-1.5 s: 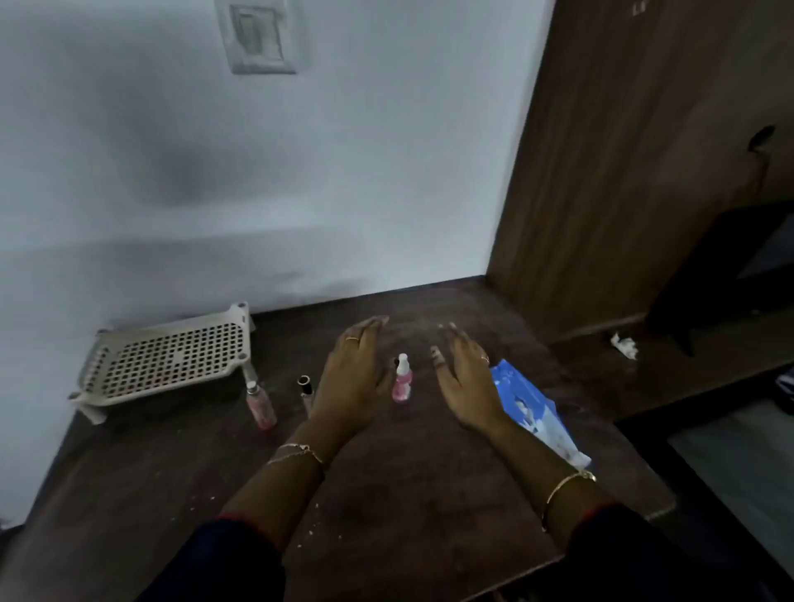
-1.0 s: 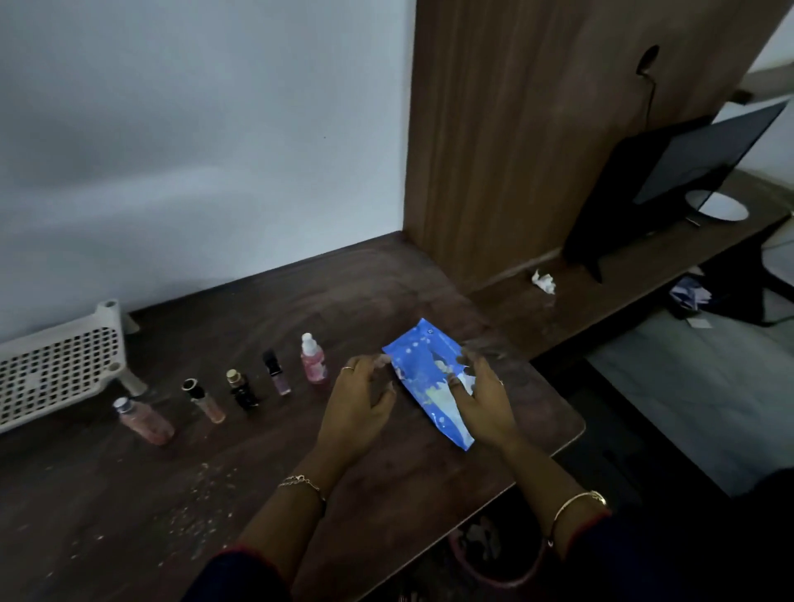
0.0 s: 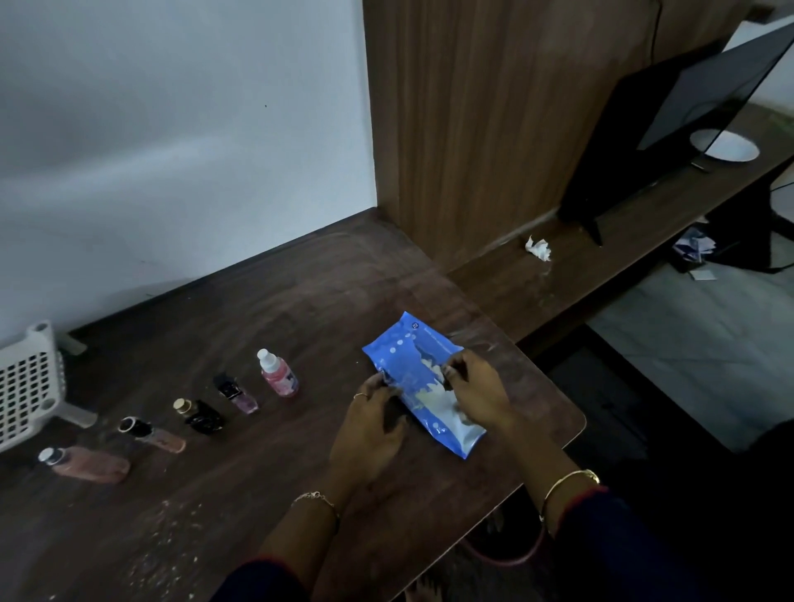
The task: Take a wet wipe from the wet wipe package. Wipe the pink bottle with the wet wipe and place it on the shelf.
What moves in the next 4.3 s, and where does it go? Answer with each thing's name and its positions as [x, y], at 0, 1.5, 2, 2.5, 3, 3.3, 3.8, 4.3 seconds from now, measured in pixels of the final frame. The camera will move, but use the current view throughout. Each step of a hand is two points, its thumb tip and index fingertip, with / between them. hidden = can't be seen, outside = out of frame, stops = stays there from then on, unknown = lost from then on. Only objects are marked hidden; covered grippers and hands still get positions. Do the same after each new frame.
white wet wipe: hidden [427, 346] [300, 329] [326, 343] [281, 368] [272, 389] [253, 426] [265, 467]
pink spray bottle with white cap and blue label: [278, 375] [278, 375] [278, 375] [278, 375] [286, 384] [256, 393] [236, 424] [251, 447]
left hand: [404, 417]/[404, 383] [406, 349]/[403, 335] [272, 337]/[276, 335] [262, 362]/[270, 350] [249, 377]/[246, 376] [209, 392]/[212, 388] [176, 423]/[188, 419] [200, 440]/[205, 438]
right hand: [448, 366]/[446, 369] [415, 348]/[429, 342] [308, 328]/[305, 323] [332, 337]/[332, 335] [281, 372]/[273, 364] [315, 412]/[275, 383] [300, 464]/[247, 433] [292, 516]/[251, 473]

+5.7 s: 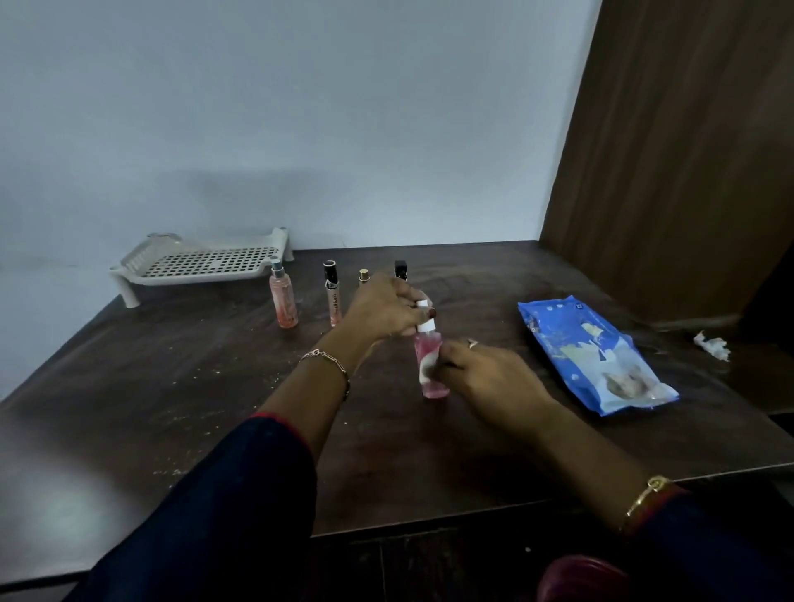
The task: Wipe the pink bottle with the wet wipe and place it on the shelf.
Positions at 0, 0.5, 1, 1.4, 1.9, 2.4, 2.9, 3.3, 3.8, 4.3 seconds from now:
white wet wipe: [429, 365] [432, 373] [438, 388] [443, 336] [457, 366] [451, 334] [444, 324] [441, 353] [457, 375] [438, 364]
pink spray bottle with white cap and blue label: [429, 354] [433, 351] [444, 344] [450, 355] [448, 343] [447, 347] [446, 346] [445, 342] [439, 342] [445, 335]
left hand: [431, 314]/[425, 304] [443, 313]/[433, 309] [458, 307]/[438, 303] [461, 304]/[429, 301] [440, 306]/[441, 296] [450, 298]/[444, 291] [450, 298]/[442, 291] [447, 298]/[438, 290] [438, 296]/[432, 287] [453, 298]/[442, 286]
right hand: [438, 379]/[427, 373] [444, 390]/[432, 374] [459, 419]/[446, 405] [458, 361]/[437, 343] [474, 382]/[453, 370] [471, 342]/[454, 335] [463, 341]/[444, 326] [444, 367]/[447, 361] [466, 390]/[464, 383] [460, 388]/[456, 378]

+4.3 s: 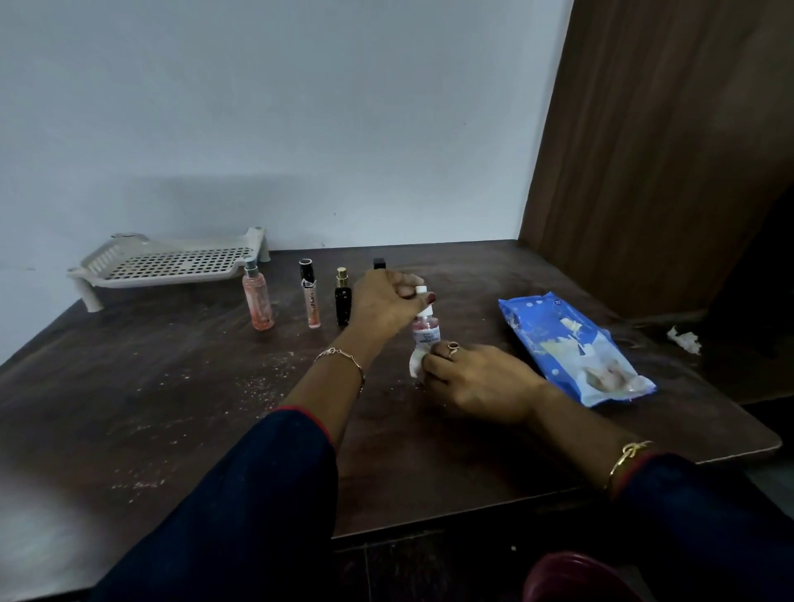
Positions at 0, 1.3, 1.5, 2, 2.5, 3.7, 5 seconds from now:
white wet wipe: [418, 362] [438, 326] [425, 333] [419, 344] [413, 389] [376, 338] [376, 337]
pink spray bottle with white cap and blue label: [426, 333] [426, 343] [421, 345] [406, 345] [401, 340] [377, 351] [362, 351]
left hand: [432, 295]/[422, 284] [432, 297]/[425, 288] [419, 300]/[415, 290] [391, 307]/[401, 292] [402, 299]/[395, 289] [386, 303]/[386, 294] [353, 310]/[364, 301]
right hand: [442, 387]/[437, 377] [444, 340]/[438, 334] [447, 358]/[422, 340] [444, 359]/[420, 341] [425, 407]/[405, 397] [395, 356]/[371, 340] [392, 339]/[383, 347]

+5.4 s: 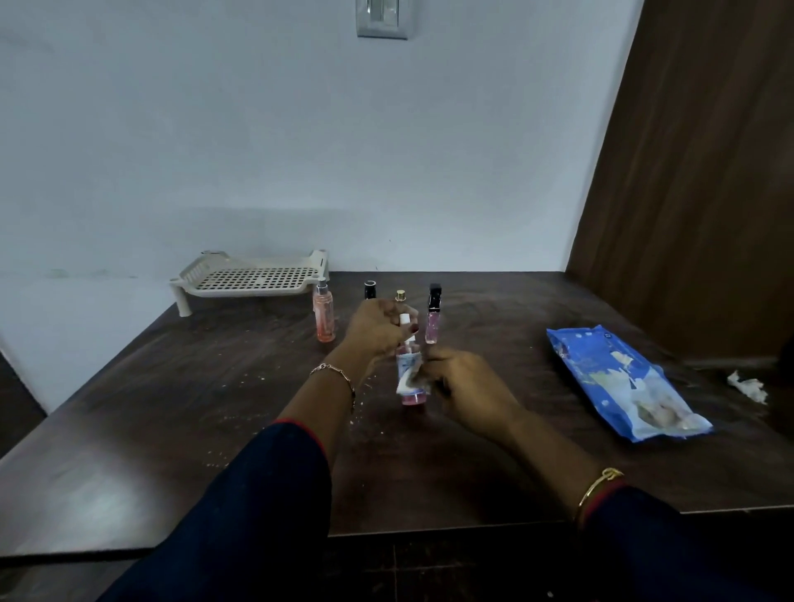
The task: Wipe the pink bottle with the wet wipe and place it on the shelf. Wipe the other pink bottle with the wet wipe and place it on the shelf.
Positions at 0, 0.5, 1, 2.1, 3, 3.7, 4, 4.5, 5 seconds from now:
white wet wipe: [411, 380] [414, 353] [407, 402] [384, 363] [322, 337] [325, 333] [347, 331] [385, 338] [423, 334]
pink spray bottle with white cap and blue label: [411, 365] [401, 368] [399, 366] [330, 332] [293, 257] stops
peach-pink bottle with silver cap: [324, 313] [324, 313] [324, 313] [324, 313] [324, 313] [324, 313] [324, 313] [325, 315] [384, 349]
left hand: [416, 328]/[416, 317] [405, 329]/[400, 319] [400, 333]/[403, 320] [326, 296]/[321, 282] [295, 232]/[287, 226] [305, 231]/[299, 221] [322, 255]/[316, 258] [323, 281]/[327, 277] [366, 312]/[375, 300]
right hand: [429, 385]/[409, 381] [423, 355]/[410, 354] [423, 398]/[412, 401] [389, 364]/[386, 360] [326, 334]/[323, 335] [331, 334]/[327, 333] [352, 332]/[348, 324] [390, 336]/[386, 333] [433, 340]/[433, 325]

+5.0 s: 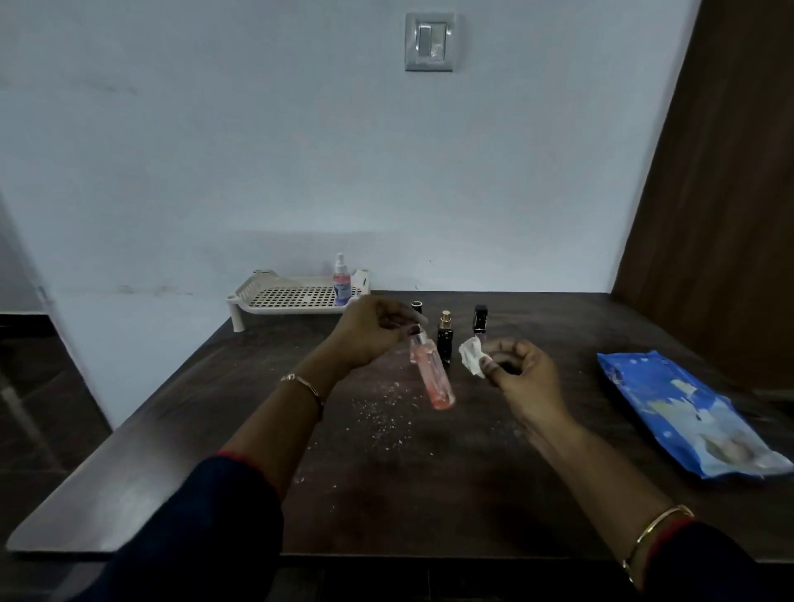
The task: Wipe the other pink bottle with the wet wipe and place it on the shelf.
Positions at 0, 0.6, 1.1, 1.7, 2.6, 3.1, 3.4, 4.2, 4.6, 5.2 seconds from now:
white wet wipe: [473, 356] [488, 373] [501, 424] [492, 382] [494, 396] [512, 375] [502, 399] [501, 398] [516, 434] [508, 437]
peach-pink bottle with silver cap: [432, 370] [489, 403] [484, 395] [487, 401] [484, 394] [501, 398] [501, 399] [497, 399] [496, 388] [502, 388]
left hand: [418, 333]/[425, 322] [482, 360]/[481, 353] [481, 357]/[479, 350] [479, 356]/[476, 349] [477, 356]/[473, 349] [502, 352]/[495, 350] [504, 354]/[495, 352] [511, 350]/[499, 350] [510, 348]/[495, 347] [520, 348]/[501, 347]
right hand: [482, 362]/[483, 348] [510, 386]/[488, 374] [515, 439]/[508, 433] [501, 388]/[508, 394] [503, 403]/[509, 413] [523, 383]/[518, 372] [511, 410]/[509, 407] [519, 407]/[502, 397] [537, 430]/[520, 427] [526, 441]/[506, 438]

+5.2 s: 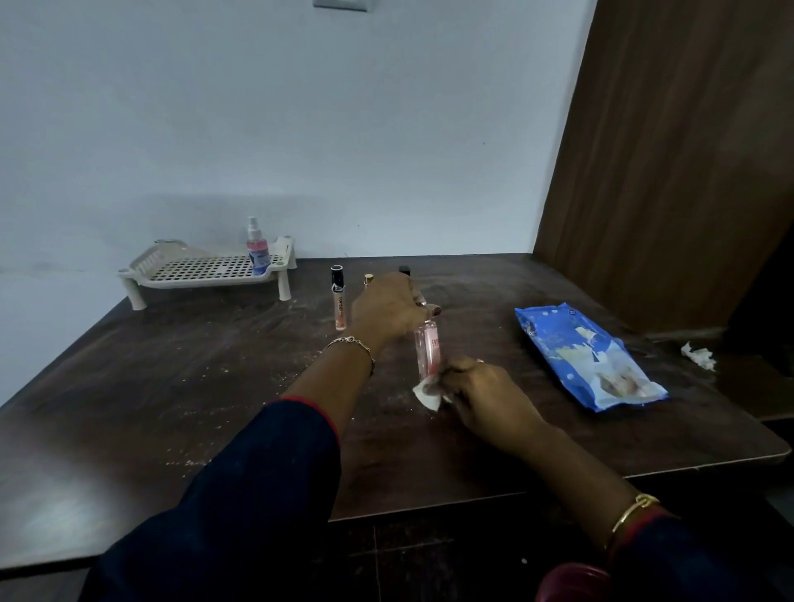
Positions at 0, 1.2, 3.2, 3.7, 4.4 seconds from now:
white wet wipe: [428, 393] [457, 357] [443, 349] [424, 341] [408, 352]
peach-pink bottle with silver cap: [428, 348] [440, 353] [450, 362] [433, 363] [418, 372]
left hand: [439, 306]/[421, 306] [443, 317]/[442, 311] [465, 319]/[457, 314] [429, 322]/[423, 316] [396, 342]/[393, 325]
right hand: [445, 395]/[426, 394] [479, 356]/[460, 348] [468, 362]/[449, 349] [438, 350]/[429, 345] [414, 363]/[419, 362]

